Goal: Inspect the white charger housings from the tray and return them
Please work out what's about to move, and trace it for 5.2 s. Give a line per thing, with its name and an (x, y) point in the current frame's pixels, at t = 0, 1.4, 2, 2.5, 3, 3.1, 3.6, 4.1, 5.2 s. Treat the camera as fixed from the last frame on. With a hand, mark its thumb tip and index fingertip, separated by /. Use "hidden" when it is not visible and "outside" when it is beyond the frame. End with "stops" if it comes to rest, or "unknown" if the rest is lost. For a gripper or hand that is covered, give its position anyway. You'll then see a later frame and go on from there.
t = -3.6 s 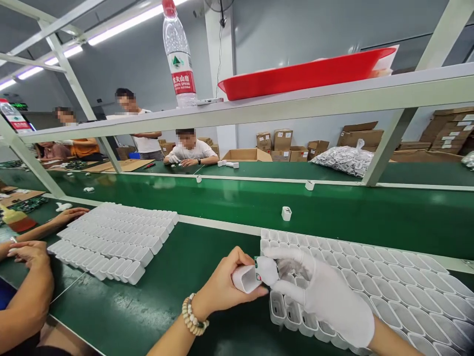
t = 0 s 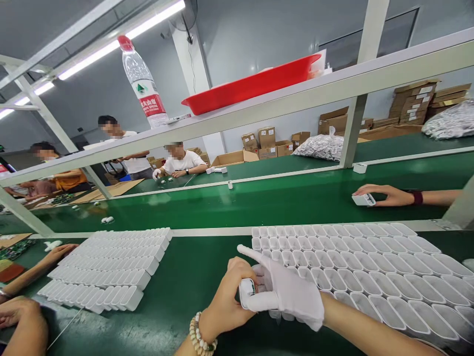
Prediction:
white charger housing: (247, 293) (243, 272) (282, 207) (323, 201) (330, 202) (331, 201) (338, 200) (340, 200) (285, 238)
small circuit board with white cover: (250, 290) (247, 269) (295, 230) (329, 203) (336, 204) (338, 202) (345, 201) (348, 202) (296, 238)
left hand: (263, 297)/(257, 293) (254, 282)/(246, 260) (298, 219)/(286, 196) (385, 215)/(371, 187) (379, 216)/(366, 188) (376, 214)/(363, 187) (374, 214)/(357, 187) (357, 213)/(345, 186) (279, 244)/(306, 228)
right hand: (248, 310)/(239, 251) (242, 282)/(236, 243) (331, 227)/(300, 211) (463, 246)/(472, 266) outside/(466, 257) (469, 246)/(448, 251) outside/(449, 257) (344, 190)/(321, 188) (298, 237)/(283, 235)

